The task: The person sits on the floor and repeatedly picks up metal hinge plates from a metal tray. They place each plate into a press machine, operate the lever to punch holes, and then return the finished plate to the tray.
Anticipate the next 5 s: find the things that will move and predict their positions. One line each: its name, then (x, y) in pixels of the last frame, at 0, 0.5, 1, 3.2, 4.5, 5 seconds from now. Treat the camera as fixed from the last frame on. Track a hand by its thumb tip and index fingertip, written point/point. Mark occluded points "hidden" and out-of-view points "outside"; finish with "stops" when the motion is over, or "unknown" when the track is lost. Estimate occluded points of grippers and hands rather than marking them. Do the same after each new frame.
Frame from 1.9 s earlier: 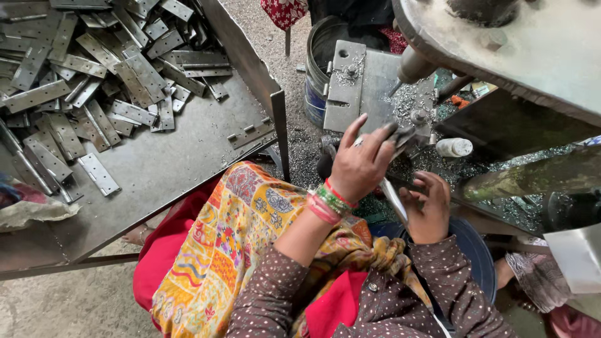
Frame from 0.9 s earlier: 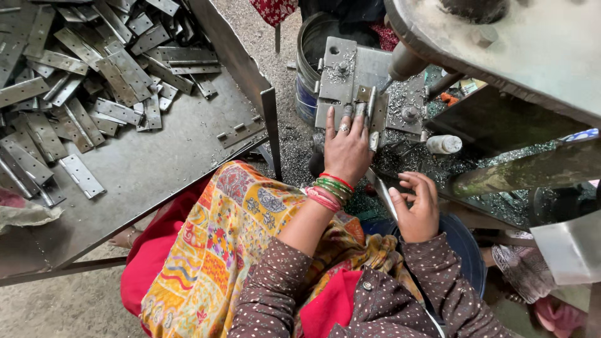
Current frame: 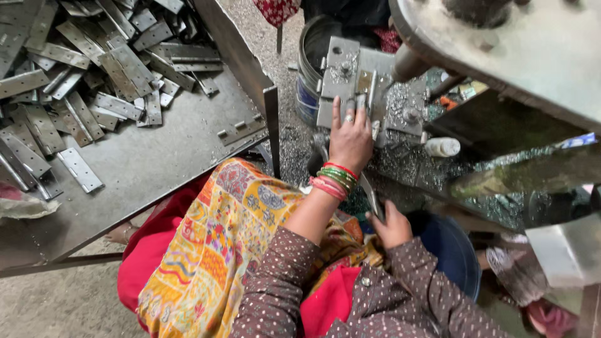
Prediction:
brownish steel hinge: (372, 96) (367, 99) (370, 88) (371, 66) stops
silver steel hinge: (80, 170) (80, 170) (80, 170) (35, 185) (368, 131) (367, 111)
metal press lever: (372, 198) (372, 196) (373, 188) (389, 174) (376, 184) (365, 201)
left hand: (362, 128)/(360, 113) (361, 135)/(357, 120) (362, 127)/(360, 118) (82, 186)/(74, 184) (356, 155)/(348, 133) (354, 144)/(350, 127)
right hand: (366, 213)/(380, 203) (366, 214)/(385, 199) (364, 213)/(382, 204) (396, 179)/(402, 178) (382, 189)/(384, 185) (359, 220)/(374, 206)

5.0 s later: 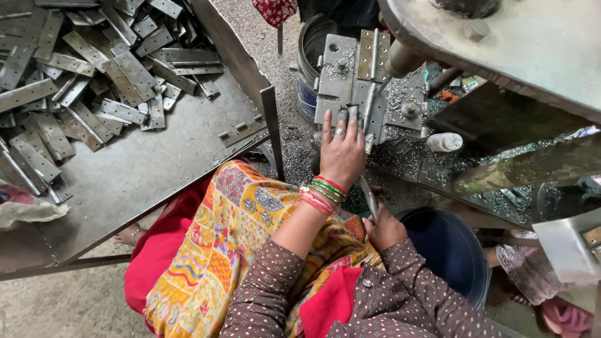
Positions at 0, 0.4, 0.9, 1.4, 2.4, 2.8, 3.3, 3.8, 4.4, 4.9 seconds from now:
silver steel hinge: (369, 107) (369, 99) (366, 100) (368, 88) (368, 132) (354, 119) (356, 109) (367, 108) (365, 113) (364, 99)
metal press lever: (370, 199) (378, 182) (373, 190) (367, 200) (384, 194) (380, 192) (374, 187) (370, 196) (365, 203) (370, 194)
left hand: (358, 141)/(354, 124) (362, 130)/(358, 116) (362, 130)/(359, 117) (361, 122)/(357, 112) (363, 160)/(363, 145) (390, 130)/(387, 126) (353, 132)/(344, 116) (362, 139)/(356, 125) (357, 142)/(354, 127) (360, 127)/(355, 114)
right hand: (364, 218)/(379, 204) (372, 211)/(392, 200) (367, 213)/(387, 201) (360, 221)/(379, 209) (387, 190)/(407, 171) (386, 190)/(401, 175) (383, 193)/(390, 180) (362, 215)/(377, 194) (359, 218)/(374, 206) (364, 213)/(383, 201)

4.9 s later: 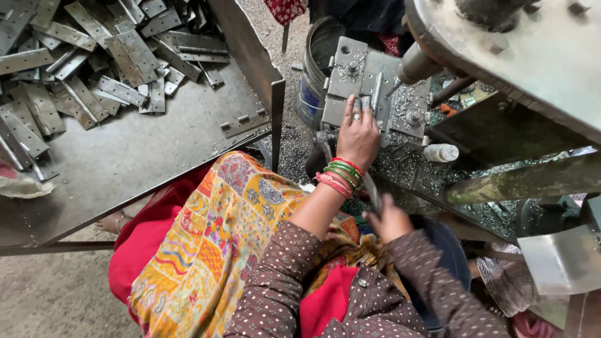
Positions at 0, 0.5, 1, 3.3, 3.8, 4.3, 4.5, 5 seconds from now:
silver steel hinge: (377, 98) (378, 99) (379, 100) (375, 71) stops
tarnished steel hinge: hidden hidden hidden hidden hidden (104, 138) (138, 150) (152, 147)
light grey steel hinge: hidden hidden hidden hidden hidden (87, 153) (123, 162) (136, 157)
metal press lever: (373, 193) (377, 188) (373, 195) (398, 173) (395, 170) stops
left hand: (372, 125)/(367, 112) (371, 129)/(364, 114) (369, 131)/(363, 121) (156, 143)/(154, 138) (48, 143)/(39, 144) (126, 153)/(117, 151) (150, 162)/(145, 160) (161, 163)/(137, 156)
right hand: (366, 211)/(385, 201) (365, 210)/(386, 201) (361, 211)/(382, 201) (403, 166)/(410, 156) unknown

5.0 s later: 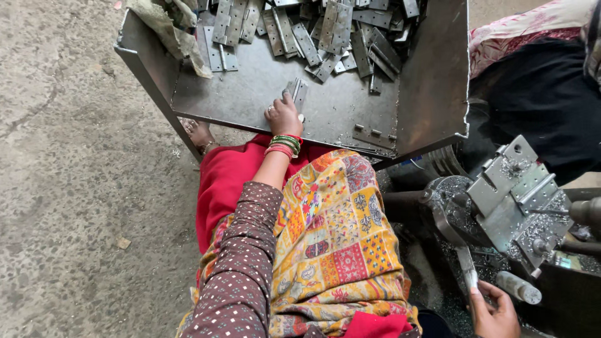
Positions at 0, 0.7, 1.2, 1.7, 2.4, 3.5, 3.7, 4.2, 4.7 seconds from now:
tarnished steel hinge: (300, 97) (349, 120) (508, 191) (509, 227) (518, 219) (528, 209) (534, 204) (537, 201) (542, 193)
metal press lever: (469, 270) (459, 258) (463, 271) (461, 282) (427, 272) (413, 273) (434, 268) (429, 272) (416, 269)
left hand: (293, 113)/(285, 94) (325, 120)/(326, 107) (478, 199)/(478, 168) (472, 235)/(482, 219) (485, 230)/(492, 215) (488, 228)/(490, 215) (493, 225)/(495, 212) (498, 219)/(501, 207) (503, 210)/(500, 204)
right hand: (474, 289)/(481, 286) (462, 280)/(470, 275) (460, 284)/(465, 280) (456, 284)/(463, 281) (411, 286)/(430, 291) (399, 282)/(415, 289) (414, 283)/(432, 290) (412, 283)/(430, 287) (399, 279)/(421, 283)

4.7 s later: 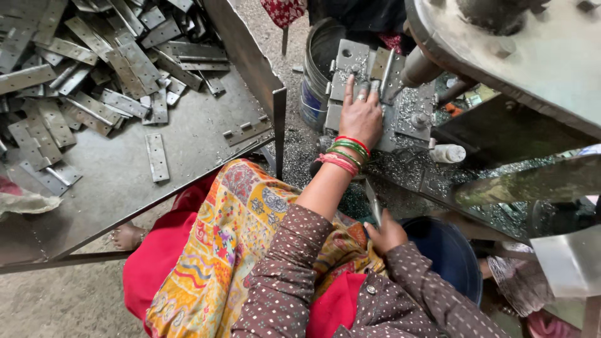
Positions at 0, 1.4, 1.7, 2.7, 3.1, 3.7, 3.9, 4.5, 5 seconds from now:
tarnished steel hinge: (387, 75) (372, 128) (379, 117) (380, 99) (384, 93) (388, 74) (389, 68) stops
metal press lever: (373, 201) (388, 203) (380, 191) (372, 202) (371, 206) (373, 205) (374, 199) (395, 186) (396, 188)
left hand: (378, 110)/(376, 105) (372, 147)/(359, 127) (374, 138)/(370, 118) (370, 135)/(367, 121) (377, 126)/(372, 115) (376, 113)/(373, 103) (366, 127)/(363, 118) (156, 169)/(145, 165) (157, 165)/(149, 161)
right hand: (365, 221)/(386, 207) (397, 200)/(398, 194) (386, 206)/(395, 195) (365, 225)/(383, 215) (365, 227)/(383, 216) (366, 226)/(383, 215) (364, 224)/(381, 217) (406, 184)/(416, 175) (405, 188)/(412, 181)

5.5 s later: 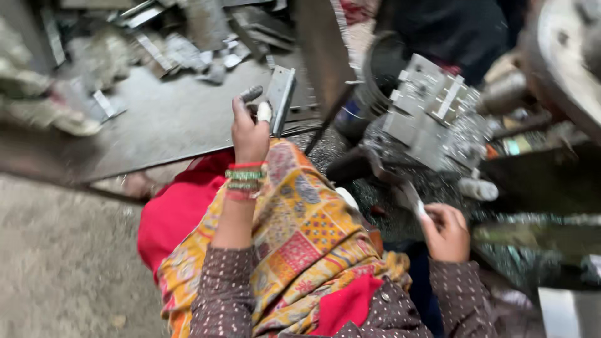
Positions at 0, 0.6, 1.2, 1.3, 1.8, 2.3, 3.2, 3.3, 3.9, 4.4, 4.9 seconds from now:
light grey steel hinge: (279, 99) (437, 151) (441, 136) (440, 135) (440, 139) (441, 132) (451, 114) (453, 112) (456, 105) (443, 125) (463, 171)
metal press lever: (413, 200) (430, 213) (427, 211) (423, 210) (406, 218) (398, 219) (414, 212) (402, 217) (402, 220) (424, 211) (431, 226)
left hand: (266, 109)/(254, 96) (431, 178)/(432, 158) (434, 160)/(435, 140) (433, 160)/(433, 142) (432, 162)/(433, 145) (430, 165)/(429, 149) (442, 142)/(439, 129) (443, 140)/(442, 125) (443, 133)/(439, 122) (439, 162)/(435, 152) (459, 176)/(459, 172)
right hand: (425, 217)/(428, 210) (433, 220)/(437, 214) (427, 223)/(435, 214) (423, 225)/(434, 216) (394, 234)/(414, 224) (384, 237)/(403, 231) (400, 232)/(419, 229) (394, 234)/(410, 230) (393, 238)/(411, 234) (429, 224)/(443, 210) (444, 221)/(461, 210)

